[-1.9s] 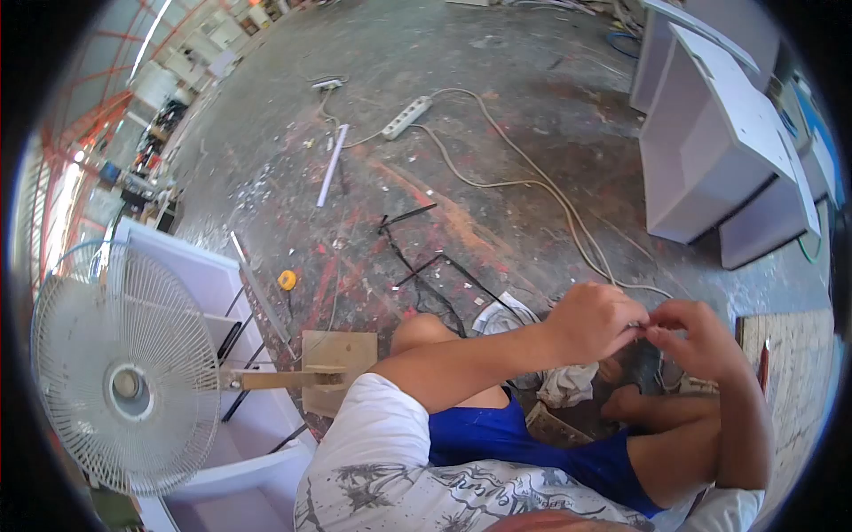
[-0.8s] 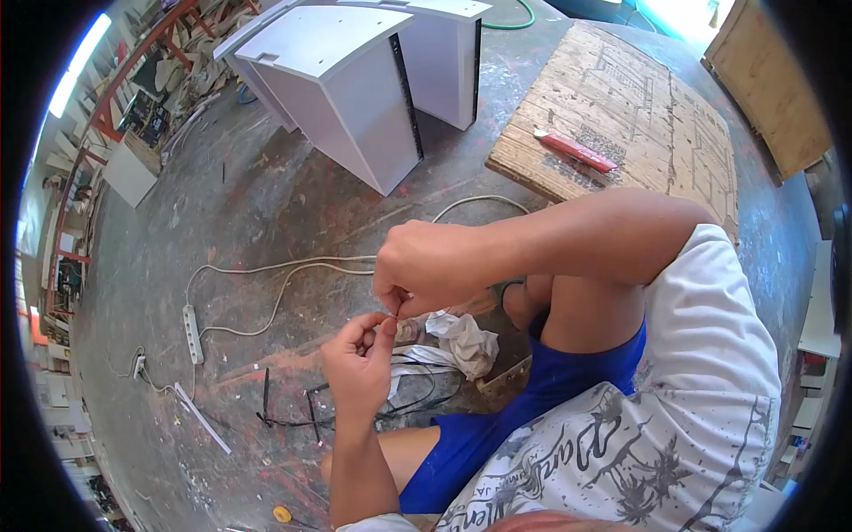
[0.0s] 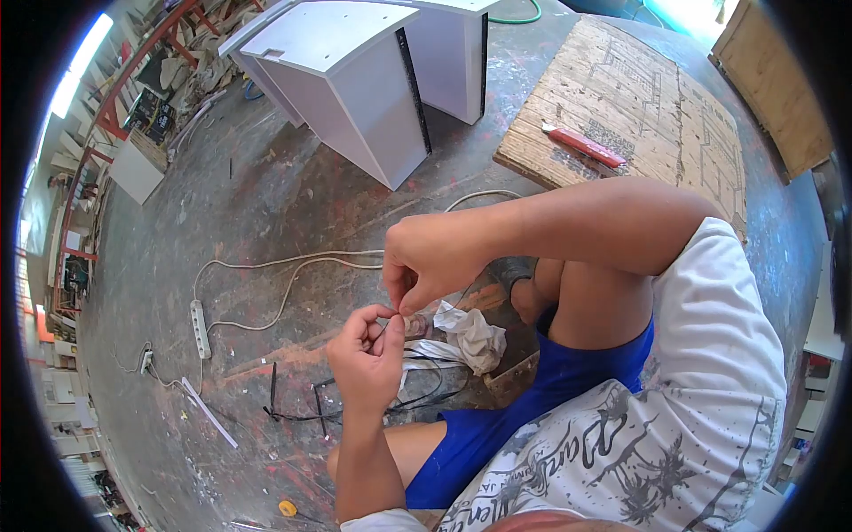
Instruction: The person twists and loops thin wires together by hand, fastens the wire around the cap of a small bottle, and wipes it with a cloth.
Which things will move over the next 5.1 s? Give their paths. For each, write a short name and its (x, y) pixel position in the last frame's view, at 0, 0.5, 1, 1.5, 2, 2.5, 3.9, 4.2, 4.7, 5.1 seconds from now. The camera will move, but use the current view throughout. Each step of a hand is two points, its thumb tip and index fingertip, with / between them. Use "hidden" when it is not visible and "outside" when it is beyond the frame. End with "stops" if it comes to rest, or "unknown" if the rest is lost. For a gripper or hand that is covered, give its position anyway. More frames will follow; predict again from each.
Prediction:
right hand: (412, 311)/(411, 306) (413, 306)/(410, 299) (401, 306)/(405, 304) (409, 305)/(407, 300) (407, 309)/(402, 301) (400, 309)/(398, 300) (395, 312)/(404, 308) (400, 306)/(403, 300) stops

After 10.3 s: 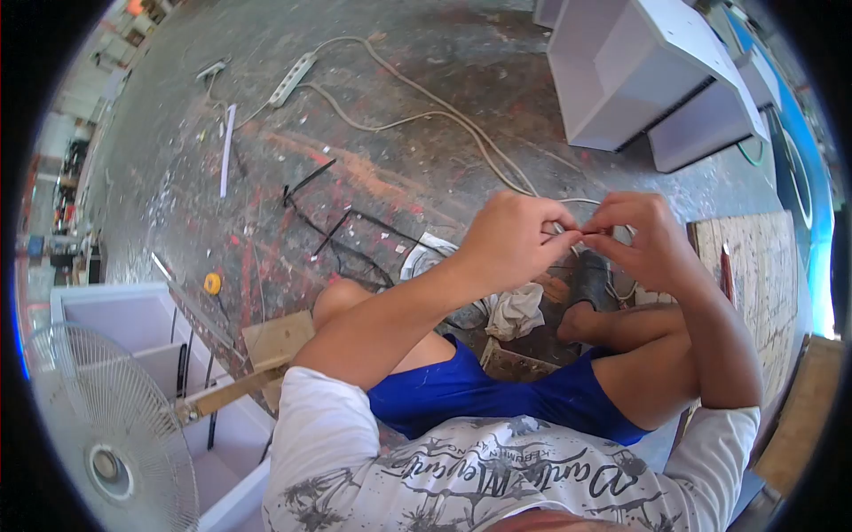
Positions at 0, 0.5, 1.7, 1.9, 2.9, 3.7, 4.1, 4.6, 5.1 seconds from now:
thin black wire: (578, 231) (572, 238) (579, 238) (572, 240) (584, 230) (578, 240) (582, 238) (580, 232) (609, 180)
left hand: (575, 236)/(568, 228) (575, 241)/(569, 233) (572, 238)/(575, 230) (569, 242)/(576, 232) (580, 228)/(577, 227) (579, 249)/(577, 228) (585, 256)/(574, 238) (574, 233)/(578, 225) (553, 175)/(528, 215)
right hand: (591, 241)/(590, 230) (596, 241)/(594, 243) (593, 252)/(592, 246) (592, 248)/(588, 250) (599, 243)/(603, 234) (600, 245)/(596, 243) (603, 244)/(601, 235) (588, 250)/(590, 240) (709, 171)/(696, 195)

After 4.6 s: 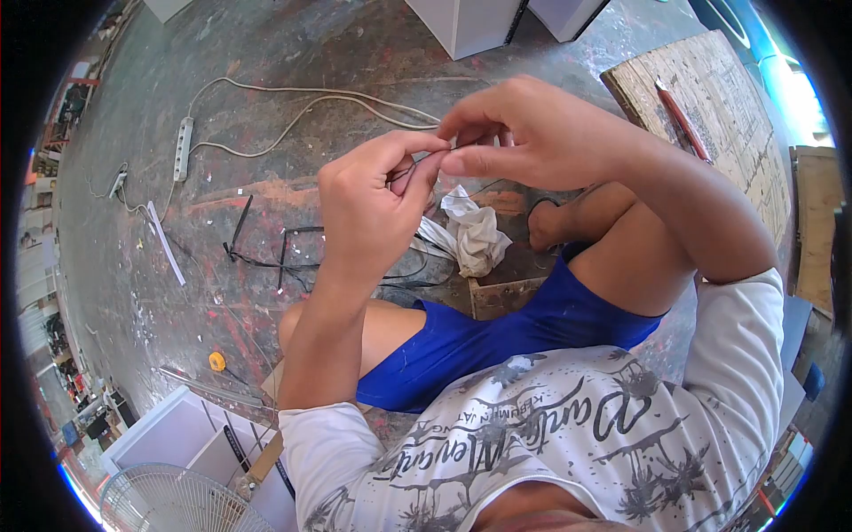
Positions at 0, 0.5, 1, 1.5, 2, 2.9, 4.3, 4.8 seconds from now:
thin black wire: (441, 150) (402, 82) (438, 72) (431, 57) (332, 110) (348, 135) (349, 92) (318, 110)
left hand: (435, 155)/(434, 144) (353, 118)/(358, 171) (304, 110)/(308, 190) (287, 114)/(289, 189) (195, 132)/(210, 185) (210, 135)/(223, 182) (211, 128)/(221, 170) (171, 148)/(188, 185)
right hand: (456, 165)/(461, 150) outside/(526, 26) outside/(694, 23) unknown

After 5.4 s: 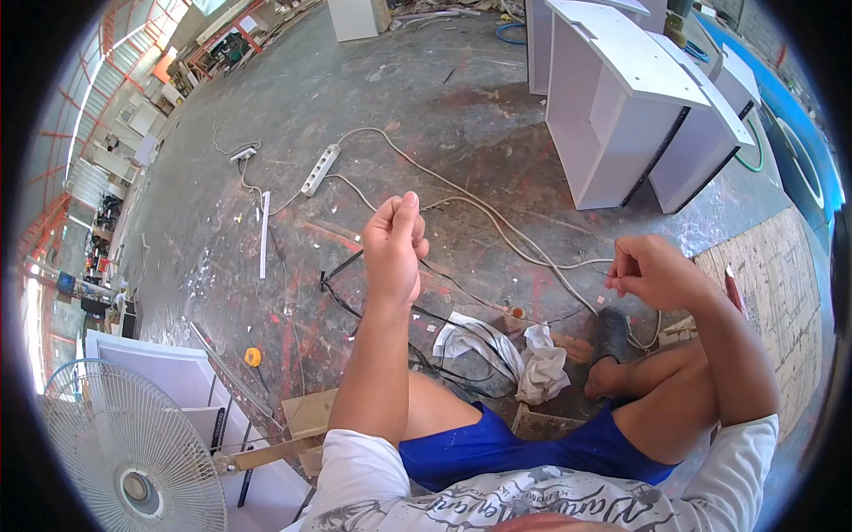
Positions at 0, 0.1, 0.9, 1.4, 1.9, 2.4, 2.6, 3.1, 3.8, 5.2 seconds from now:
thin black wire: (513, 239) (519, 235) (515, 246) (522, 244) (514, 222) (527, 248) (527, 250) (518, 221) (531, 252) (537, 252)
left hand: (410, 193)/(404, 227) (412, 193)/(406, 227) (395, 187)/(394, 221) (416, 191)/(413, 230) (382, 186)/(388, 223) (405, 191)/(406, 230) (408, 193)/(410, 229) (396, 188)/(400, 227) (428, 198)/(426, 236) (437, 196)/(435, 235)
right hand: (618, 287)/(629, 279) (619, 277)/(628, 268) (625, 299)/(626, 297) (620, 285)/(629, 280) (624, 253)/(619, 258) (623, 293)/(631, 290) (618, 286)/(629, 282) (623, 249)/(617, 248) (620, 283)/(628, 281) (623, 283)/(633, 281)

